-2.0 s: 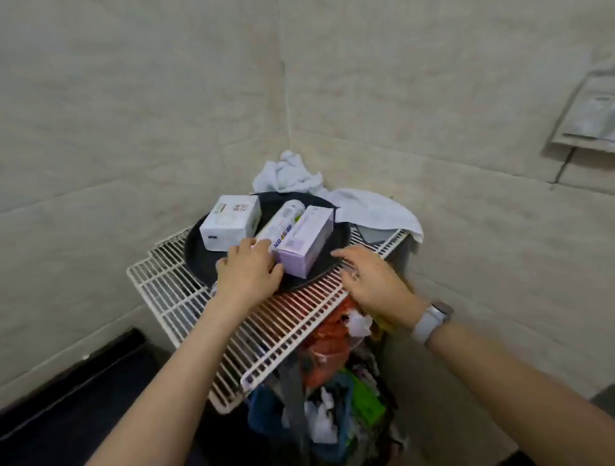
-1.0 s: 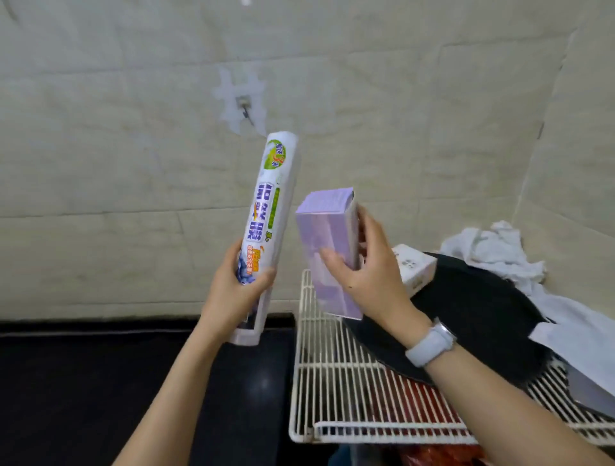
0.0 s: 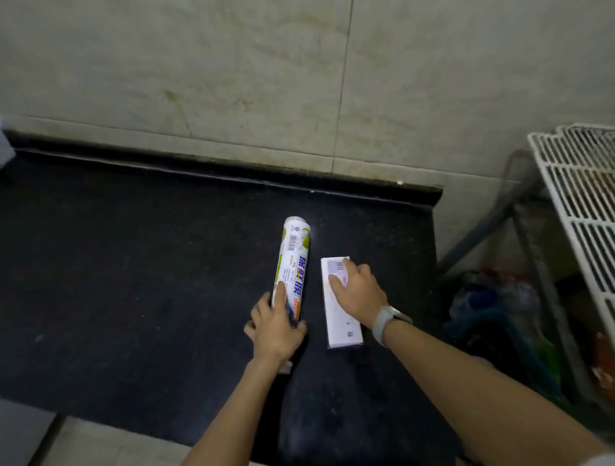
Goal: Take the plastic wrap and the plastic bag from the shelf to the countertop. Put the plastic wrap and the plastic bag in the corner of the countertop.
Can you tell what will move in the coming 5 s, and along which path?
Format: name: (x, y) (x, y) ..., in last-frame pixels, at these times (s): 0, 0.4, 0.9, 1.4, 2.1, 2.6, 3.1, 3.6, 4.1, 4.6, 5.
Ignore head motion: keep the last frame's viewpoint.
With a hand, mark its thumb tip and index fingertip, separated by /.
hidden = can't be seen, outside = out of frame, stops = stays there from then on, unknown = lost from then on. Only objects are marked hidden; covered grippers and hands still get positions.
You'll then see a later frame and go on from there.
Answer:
printed plastic wrap sleeve: (290, 283) (305, 246) (305, 246) (305, 246) (305, 246) (305, 246) (289, 290) (179, 347) outside outside outside
purple plastic bag box: (340, 302) (343, 291) (343, 291) (343, 291) (343, 291) (343, 291) (336, 298) (241, 325) outside outside outside
white boxy tissue pack: outside outside outside outside (402, 194) (380, 261) (384, 266) (384, 266) hidden hidden hidden
left hand: (304, 320)/(280, 282) (419, 178)/(410, 154) outside outside (326, 237)/(323, 222) (252, 307)/(242, 280) (301, 323)/(278, 286) (195, 382)/(187, 351) outside outside outside
right hand: (333, 275)/(347, 259) (497, 140)/(481, 152) outside outside (395, 194)/(410, 159) (366, 272)/(387, 248) (322, 328)/(338, 285) (237, 351)/(250, 301) outside outside outside

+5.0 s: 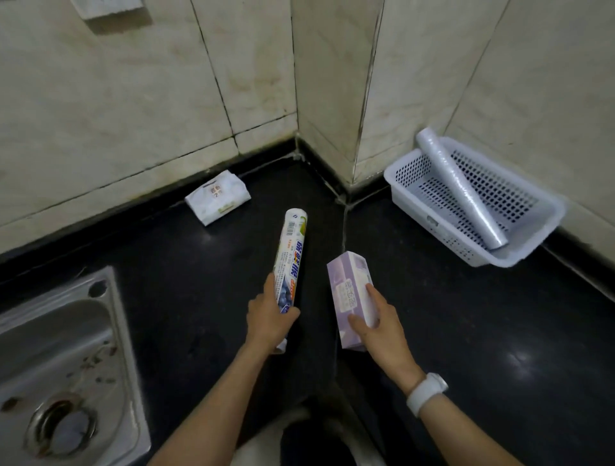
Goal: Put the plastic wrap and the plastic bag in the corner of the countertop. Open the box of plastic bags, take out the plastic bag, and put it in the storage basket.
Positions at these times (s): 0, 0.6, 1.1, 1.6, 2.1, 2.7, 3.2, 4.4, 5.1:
printed plastic wrap sleeve: (287, 274) (283, 261) stops
purple plastic bag box: (352, 299) (352, 280) (361, 268) (357, 278) (344, 284) (366, 270) (356, 280) (345, 262) (361, 244)
folded bundle of blue-striped plastic bags: hidden hidden hidden hidden hidden (379, 273) (379, 273) (398, 262) (487, 183)
left hand: (295, 309)/(277, 273) (343, 294)/(327, 224) (360, 293)/(346, 249) (367, 309)/(363, 257) (368, 311)/(362, 264) (370, 302)/(360, 252) (361, 313)/(361, 265) (372, 286)/(374, 243) (396, 263)/(387, 215)
right hand: (349, 313)/(366, 280) (367, 282)/(371, 268) (387, 267)/(399, 238) (369, 279)/(386, 238) (398, 287)/(386, 262) (415, 290)/(397, 273) (369, 313)/(385, 246) (396, 274)/(397, 269) (504, 208)/(502, 210)

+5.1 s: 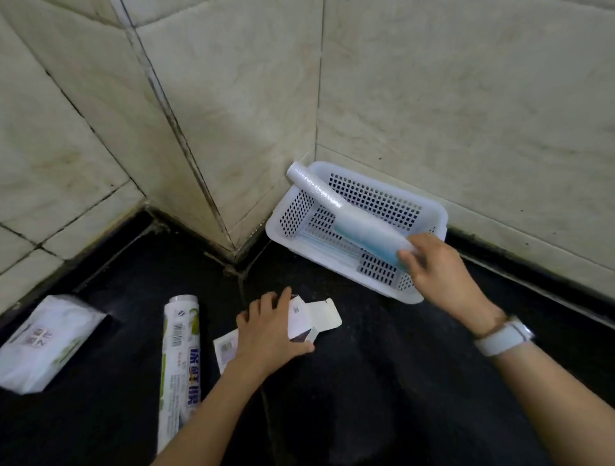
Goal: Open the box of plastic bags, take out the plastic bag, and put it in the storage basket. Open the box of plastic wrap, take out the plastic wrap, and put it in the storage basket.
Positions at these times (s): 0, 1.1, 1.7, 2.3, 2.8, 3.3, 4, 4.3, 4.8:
printed plastic wrap sleeve: (180, 375) (180, 375) (180, 375) (192, 383) (218, 380) (229, 394) (243, 401) (269, 395) (310, 364)
thick white plastic wrap roll: hidden hidden hidden hidden hidden hidden (316, 413) (405, 412) (535, 265)
folded bundle of blue-striped plastic bags: (375, 235) (323, 253) (312, 245) (328, 250) stops
left hand: (315, 342)/(286, 282) (302, 267)/(291, 235) (252, 286)/(241, 263) (205, 362)/(174, 308) (248, 382)/(229, 333) (253, 392)/(263, 361) (256, 368)/(264, 351) (310, 362)/(319, 353) (414, 285)/(417, 219)
right hand: (400, 250)/(399, 250) (340, 255)/(334, 237) (323, 244)/(314, 232) (251, 303)/(241, 291) (266, 322)/(257, 302) (298, 340)/(292, 323) (397, 318)/(380, 327) (496, 294)/(467, 294) outside

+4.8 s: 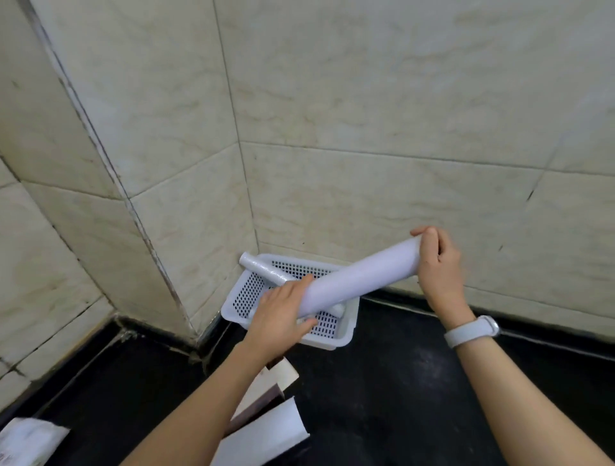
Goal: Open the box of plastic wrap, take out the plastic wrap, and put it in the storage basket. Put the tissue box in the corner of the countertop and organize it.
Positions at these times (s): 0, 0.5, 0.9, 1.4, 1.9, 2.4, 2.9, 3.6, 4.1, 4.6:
thick white plastic wrap roll: (356, 279) (271, 287) (282, 288) stops
left hand: (318, 316)/(311, 273) (248, 300)/(265, 271) (263, 315)/(251, 292) (262, 314)/(251, 294) (369, 429)/(367, 399) outside outside outside outside unknown
right hand: (427, 232)/(409, 234) (307, 307)/(307, 280) (302, 309)/(304, 286) (302, 307)/(304, 282) (430, 459)/(426, 433) outside unknown

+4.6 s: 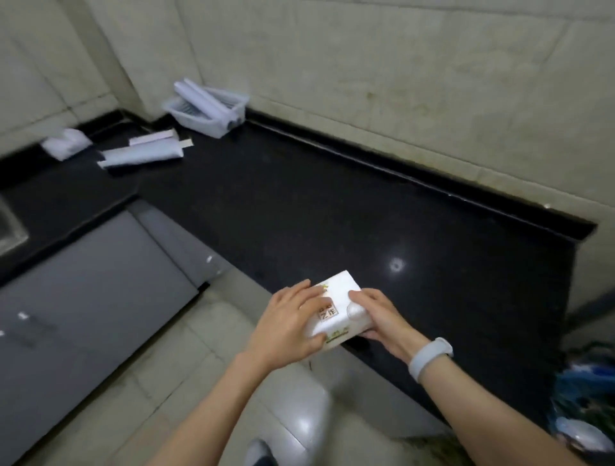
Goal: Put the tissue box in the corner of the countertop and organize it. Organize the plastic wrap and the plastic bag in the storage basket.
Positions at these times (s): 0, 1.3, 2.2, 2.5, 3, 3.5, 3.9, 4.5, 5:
white boxy tissue pack: (333, 310) (111, 157) (112, 123) stops
thick white plastic wrap roll: (202, 103) (202, 103) (202, 103) (202, 103) (202, 103) (205, 102) (210, 109) (221, 93) (222, 94)
left hand: (324, 336)/(329, 298) (61, 170)/(59, 168) (105, 156)/(99, 152) (105, 154)/(99, 150) (108, 141)/(107, 142) (182, 107)/(184, 103) (185, 109)/(187, 114) stops
right hand: (348, 293)/(349, 294) (115, 139)/(127, 140) (113, 117)/(121, 109) (118, 131)/(109, 119) (133, 124)/(132, 124) (206, 105)/(209, 102) (207, 113)/(218, 105) (222, 100)/(227, 89) (222, 115)/(220, 92)

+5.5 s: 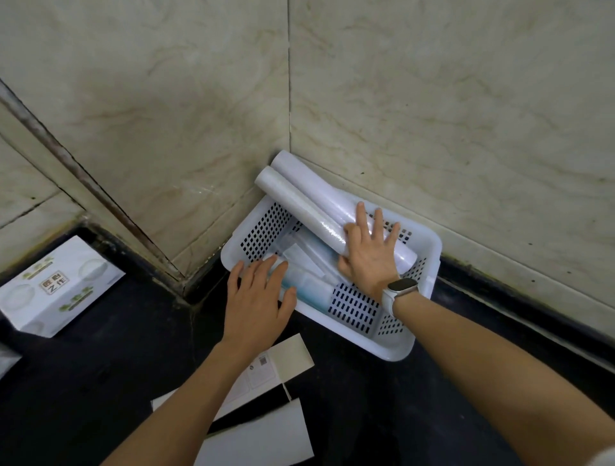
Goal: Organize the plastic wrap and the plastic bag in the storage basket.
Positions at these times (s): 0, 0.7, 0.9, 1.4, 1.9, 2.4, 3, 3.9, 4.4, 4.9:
clear zip plastic bags: (315, 256) (315, 256) (315, 256) (315, 256) (313, 262) (321, 267) (318, 248) (325, 261) (304, 293) (311, 258)
left hand: (288, 288)/(278, 272) (285, 282)/(281, 267) (276, 273)/(278, 263) (276, 271)/(268, 284) (290, 261)/(301, 240) (296, 266)/(294, 255) (288, 246)/(295, 231) (287, 243)/(261, 227) (284, 250)/(274, 226) (297, 247)/(301, 245)
right hand: (342, 253)/(346, 231) (338, 280)/(320, 251) (320, 293)/(299, 278) (329, 288)/(312, 272) (342, 293)/(312, 272) (350, 278)/(346, 237) (325, 260)/(326, 227) (353, 257)/(345, 271) (325, 293)/(322, 269) (332, 269)/(335, 272)

